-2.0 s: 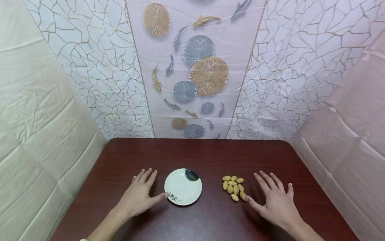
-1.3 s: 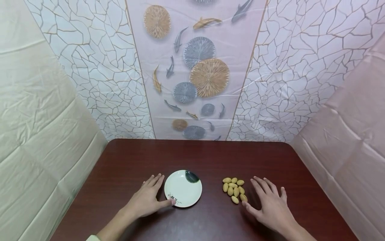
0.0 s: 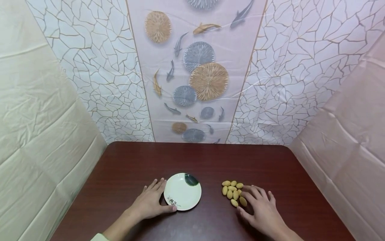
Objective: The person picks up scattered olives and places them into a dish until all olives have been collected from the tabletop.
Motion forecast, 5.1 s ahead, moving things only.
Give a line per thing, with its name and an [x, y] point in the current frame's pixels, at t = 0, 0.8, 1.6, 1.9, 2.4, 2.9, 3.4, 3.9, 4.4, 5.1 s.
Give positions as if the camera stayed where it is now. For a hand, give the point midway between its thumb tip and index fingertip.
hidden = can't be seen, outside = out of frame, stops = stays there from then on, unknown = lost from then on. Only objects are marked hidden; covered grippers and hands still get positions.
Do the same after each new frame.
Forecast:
yellow olive: [234, 203] [234, 203] [234, 203] [233, 202] [232, 200] [225, 198] [213, 196] [202, 197] [196, 195] [191, 195]
right hand: [241, 200] [238, 205] [238, 203] [237, 203] [236, 200] [230, 199] [218, 197] [207, 198] [202, 195] [196, 194]

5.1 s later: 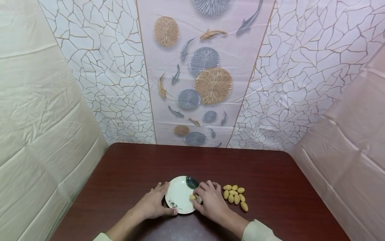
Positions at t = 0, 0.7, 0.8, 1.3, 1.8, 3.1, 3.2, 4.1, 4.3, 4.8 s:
right hand: [198, 197] [194, 194] [194, 194] [191, 193] [193, 193] [222, 196] [223, 196] [229, 197] [228, 195] [228, 193]

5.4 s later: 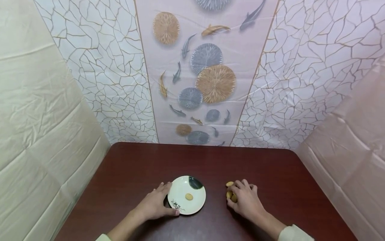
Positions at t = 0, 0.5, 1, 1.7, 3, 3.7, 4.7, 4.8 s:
yellow olive: [229, 195] [228, 195] [223, 194] [214, 192] [201, 192] [196, 194] stops
right hand: [231, 195] [230, 194] [225, 195] [216, 191] [203, 193] [199, 193] stops

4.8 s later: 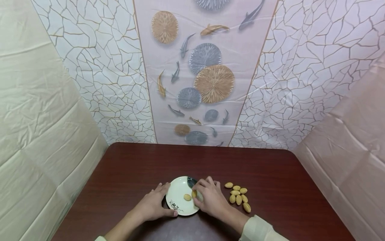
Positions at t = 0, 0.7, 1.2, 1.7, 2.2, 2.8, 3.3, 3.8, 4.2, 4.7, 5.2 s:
yellow olive: [229, 185] [229, 185] [229, 185] [229, 185] [229, 185] [229, 185] [228, 186] [229, 186] [228, 186] [222, 188] [210, 192]
right hand: [196, 193] [200, 193] [211, 191] [217, 191] [222, 188] [227, 185] [228, 186] [229, 186] [228, 187] [222, 189] [211, 192]

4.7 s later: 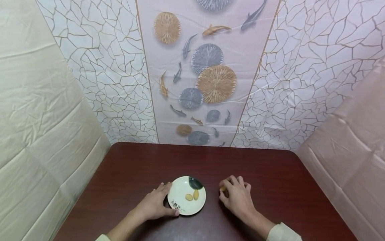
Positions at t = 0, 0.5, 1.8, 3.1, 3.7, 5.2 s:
yellow olive: [223, 188] [212, 192] [193, 190] stops
right hand: [224, 189] [213, 192] [195, 189] [195, 189] [202, 190] [231, 197]

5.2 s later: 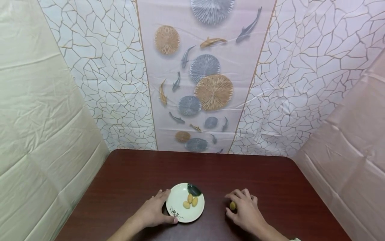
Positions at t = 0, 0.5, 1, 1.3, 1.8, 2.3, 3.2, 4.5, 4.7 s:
yellow olive: [232, 206] [232, 205] [232, 206] [232, 206] [226, 205] [217, 204] [203, 205] [193, 210] [193, 210]
right hand: [229, 202] [233, 206] [232, 206] [231, 206] [226, 204] [218, 203] [204, 205] [194, 209] [194, 210]

